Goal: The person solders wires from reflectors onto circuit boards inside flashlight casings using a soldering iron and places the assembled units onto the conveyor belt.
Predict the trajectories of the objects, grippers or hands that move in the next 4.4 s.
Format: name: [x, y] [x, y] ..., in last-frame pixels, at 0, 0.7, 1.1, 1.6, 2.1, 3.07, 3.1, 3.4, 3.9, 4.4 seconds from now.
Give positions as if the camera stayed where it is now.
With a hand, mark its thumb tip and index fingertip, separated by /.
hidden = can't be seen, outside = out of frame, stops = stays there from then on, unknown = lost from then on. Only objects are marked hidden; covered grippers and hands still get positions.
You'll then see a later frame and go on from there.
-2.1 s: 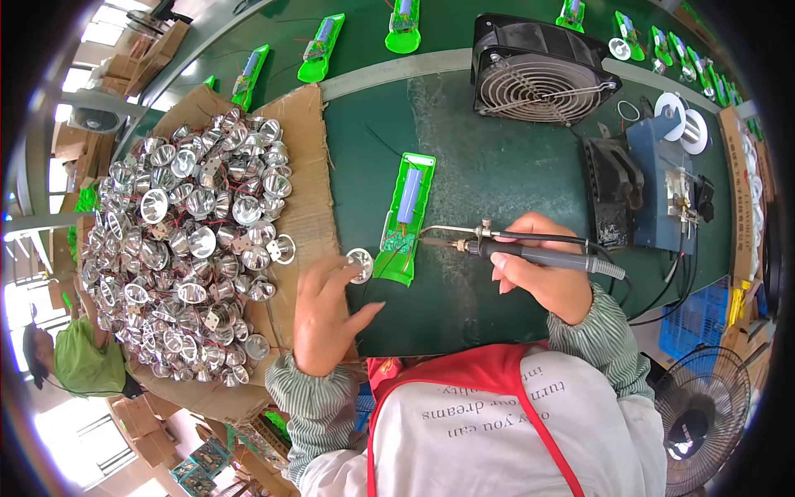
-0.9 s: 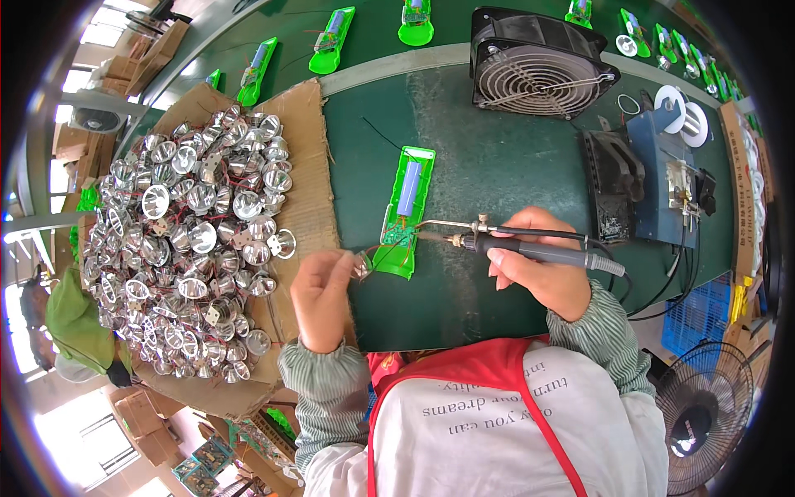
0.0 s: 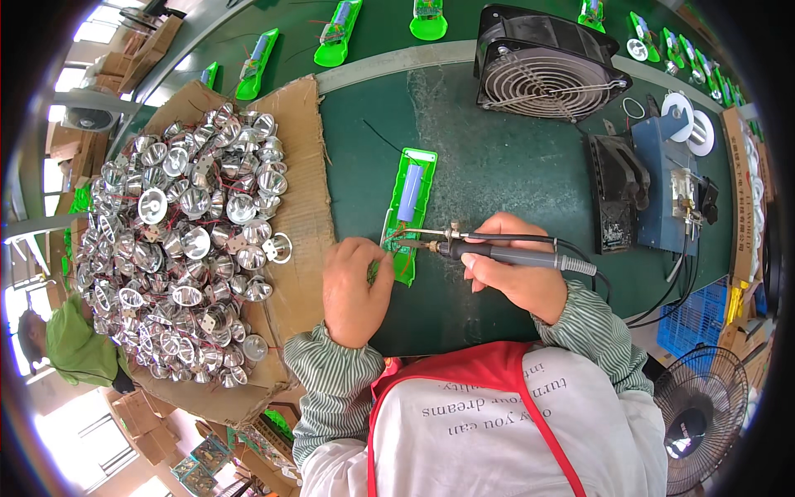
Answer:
gray soldering iron with solder feeder: [501, 253] [548, 252] [565, 245] [574, 226] [582, 232] [562, 265] [562, 265] [546, 270] [515, 265] [512, 264]
green flashlight casing with battery: [407, 214] [407, 209] [451, 22] [568, 1] stops
green flashlight casing with battery: [429, 15] [429, 15] [429, 15] [447, 2] [404, 80] [400, 225] stops
silver reflector with wires: hidden hidden hidden hidden hidden hidden hidden [345, 272] [362, 285] [365, 314]
right hand: [470, 261]/[474, 251] [524, 255]/[528, 242] [539, 248]/[540, 237] [556, 226]/[560, 221] [564, 232]/[569, 223] [543, 269]/[548, 256] [542, 269]/[547, 256] [520, 276]/[524, 263] [488, 278]/[487, 264] [484, 274]/[485, 262]

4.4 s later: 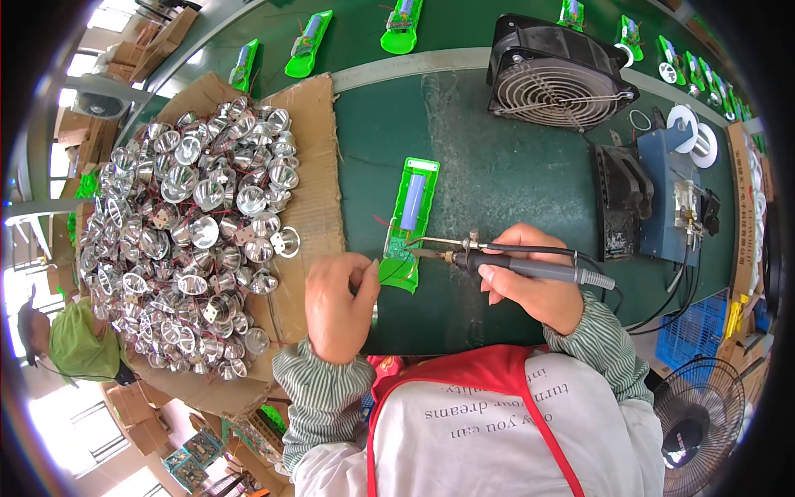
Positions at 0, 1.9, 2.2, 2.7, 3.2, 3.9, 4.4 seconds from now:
gray soldering iron with solder feeder: [517, 266] [507, 258] [517, 261] [508, 264] [523, 260] [558, 258] [575, 242]
green flashlight casing with battery: [409, 224] [409, 224] [409, 224] [409, 224] [409, 224] [404, 195] [517, 16]
silver reflector with wires: [370, 311] [369, 277] [368, 276] [369, 277] [370, 277] [369, 266] hidden
left hand: [372, 272]/[367, 268] [386, 269]/[380, 268] [386, 269]/[379, 269] [388, 269]/[383, 269] [388, 269]/[384, 269] [394, 258]/[376, 233] [507, 36]/[496, 26]
right hand: [490, 275]/[491, 263] [477, 266]/[481, 256] [490, 269]/[495, 255] [483, 273]/[485, 265] [494, 268]/[497, 255] [534, 258]/[537, 247] [554, 244]/[558, 238]

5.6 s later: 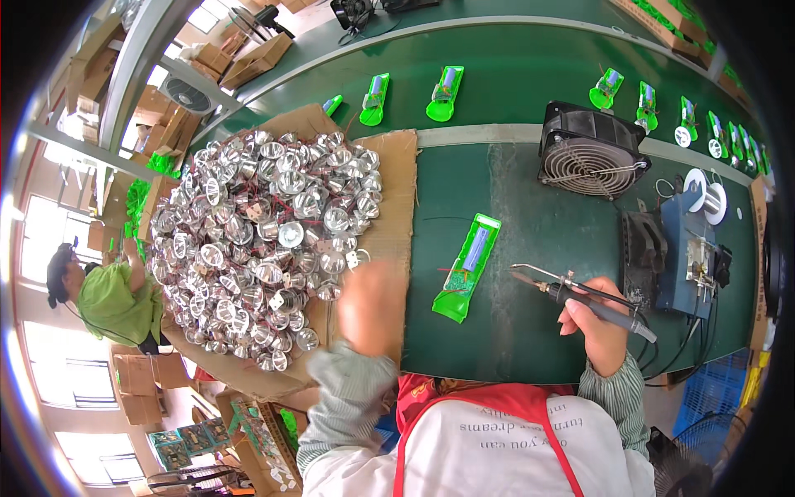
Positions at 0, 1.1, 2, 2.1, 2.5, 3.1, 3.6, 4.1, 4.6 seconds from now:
gray soldering iron with solder feeder: [586, 303] [559, 307] [539, 303] [540, 303] [557, 304] [559, 308] [548, 305] [535, 303] [551, 302]
left hand: [399, 286]/[389, 266] [438, 297]/[437, 295] [447, 301]/[445, 300] [448, 301]/[445, 300] [446, 301]/[441, 298] [438, 318]/[433, 303] [435, 300]/[432, 297] stops
right hand: [573, 303]/[578, 294] [534, 311]/[538, 301] [519, 306]/[522, 299] [519, 306]/[523, 298] [535, 309]/[539, 297] [538, 309]/[544, 298] [528, 308]/[529, 299] [513, 305]/[515, 300] [529, 304]/[531, 296]

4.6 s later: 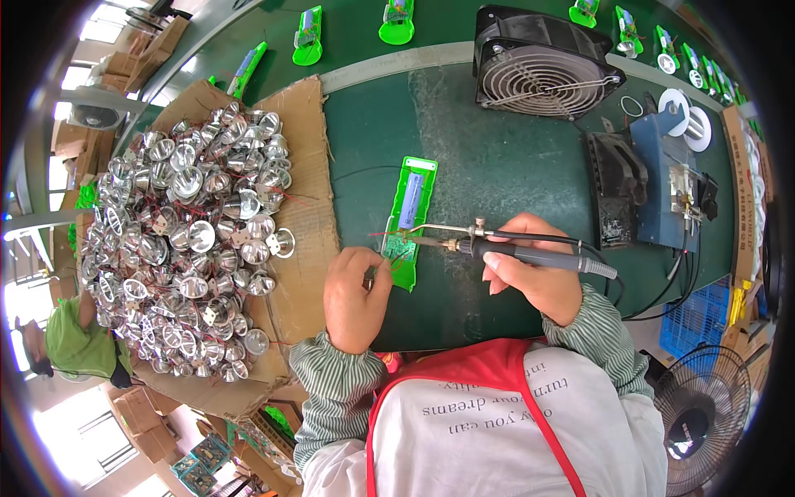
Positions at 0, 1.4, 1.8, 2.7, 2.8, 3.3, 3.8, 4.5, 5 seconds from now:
gray soldering iron with solder feeder: [519, 253] [578, 223] [571, 231] [552, 254] [543, 254] [498, 249] [492, 246] [517, 253] [505, 253]
green flashlight casing with battery: [397, 17] outside [396, 171] [401, 210] stops
silver reflector with wires: [369, 278] [582, 24] stops
silver reflector with wires: hidden hidden hidden [337, 250] [341, 253] [363, 266] [367, 267] [358, 271] [375, 271]
left hand: [383, 270]/[379, 268] [426, 42]/outside [408, 239]/[409, 188] [334, 232]/[331, 225] [351, 246]/[348, 240] [380, 253]/[375, 253] [380, 255]/[376, 254] [376, 256]/[371, 252] [387, 258]/[384, 255]
right hand: [492, 260]/[493, 248] [559, 222]/[564, 215] unknown

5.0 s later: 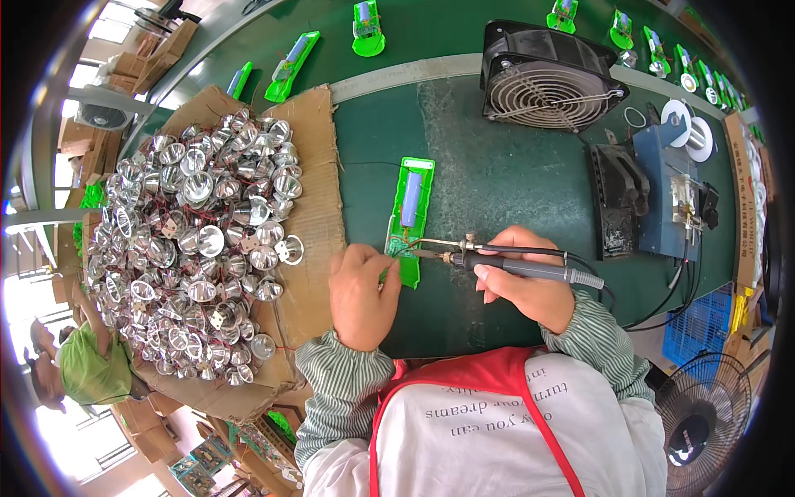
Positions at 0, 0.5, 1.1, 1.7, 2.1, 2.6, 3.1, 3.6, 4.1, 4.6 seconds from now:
gray soldering iron with solder feeder: [509, 265] [504, 263] [548, 258] [570, 244] [574, 233] [574, 238] [561, 260] [560, 268] [548, 268] [513, 266]
green flashlight casing with battery: [409, 221] [409, 221] [409, 220] [484, 38] [561, 13] stops
green flashlight casing with battery: [368, 27] [368, 27] [368, 27] [368, 27] [398, 4] [391, 103] [411, 221] stops
silver reflector with wires: [381, 281] [382, 280] hidden hidden [518, 57] stops
silver reflector with wires: hidden hidden hidden hidden hidden hidden hidden [212, 222] [307, 273] hidden
left hand: [394, 268]/[390, 265] [395, 267]/[391, 265] [402, 280]/[391, 263] [448, 92]/[441, 63] [421, 41]/[413, 9] [398, 167]/[411, 126] [250, 246]/[245, 225] [212, 216]/[209, 212] [293, 252]/[295, 251] [398, 266]/[396, 266]
right hand: [484, 273]/[487, 264] [479, 273]/[482, 263] [525, 261]/[529, 250] [550, 243]/[552, 235] [553, 230]/[556, 224] [555, 238]/[560, 229] [543, 262]/[548, 251] [538, 271]/[542, 258] [526, 272]/[528, 257] [486, 276]/[488, 262]

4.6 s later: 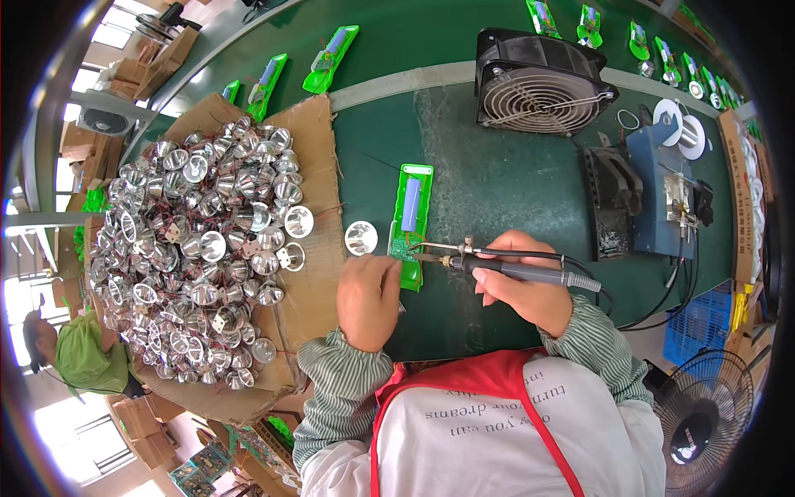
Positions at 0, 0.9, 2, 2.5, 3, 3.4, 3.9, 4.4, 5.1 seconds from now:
gray soldering iron with solder feeder: [508, 267] [520, 262] [501, 262] [495, 260] [523, 259] [553, 251] [566, 251] [563, 233] [574, 241]
green flashlight casing with battery: [410, 226] [410, 226] [410, 226] [410, 226] [410, 226] [411, 225] [428, 107] [536, 19] [536, 19]
green flashlight casing with battery: [330, 58] [330, 58] [330, 58] [330, 58] [330, 58] [330, 58] [330, 58] [330, 58] [404, 59]
silver reflector with wires: hidden hidden [382, 276] [384, 273] [387, 276] [437, 191] [491, 99] [525, 40] [525, 40]
left hand: [397, 270]/[395, 270] [399, 266]/[393, 270] [392, 263]/[389, 263] [392, 264]/[387, 266] [395, 265]/[389, 267] [414, 291]/[396, 266] [386, 162]/[371, 136] [443, 39]/[439, 13] [352, 103]/[341, 39]
right hand: [483, 277]/[484, 264] [494, 269]/[496, 257] [475, 268]/[476, 258] [471, 266]/[473, 259] [496, 265]/[499, 254] [531, 253]/[534, 241] [542, 249]/[543, 237] [544, 229]/[544, 221] [553, 241]/[549, 235]

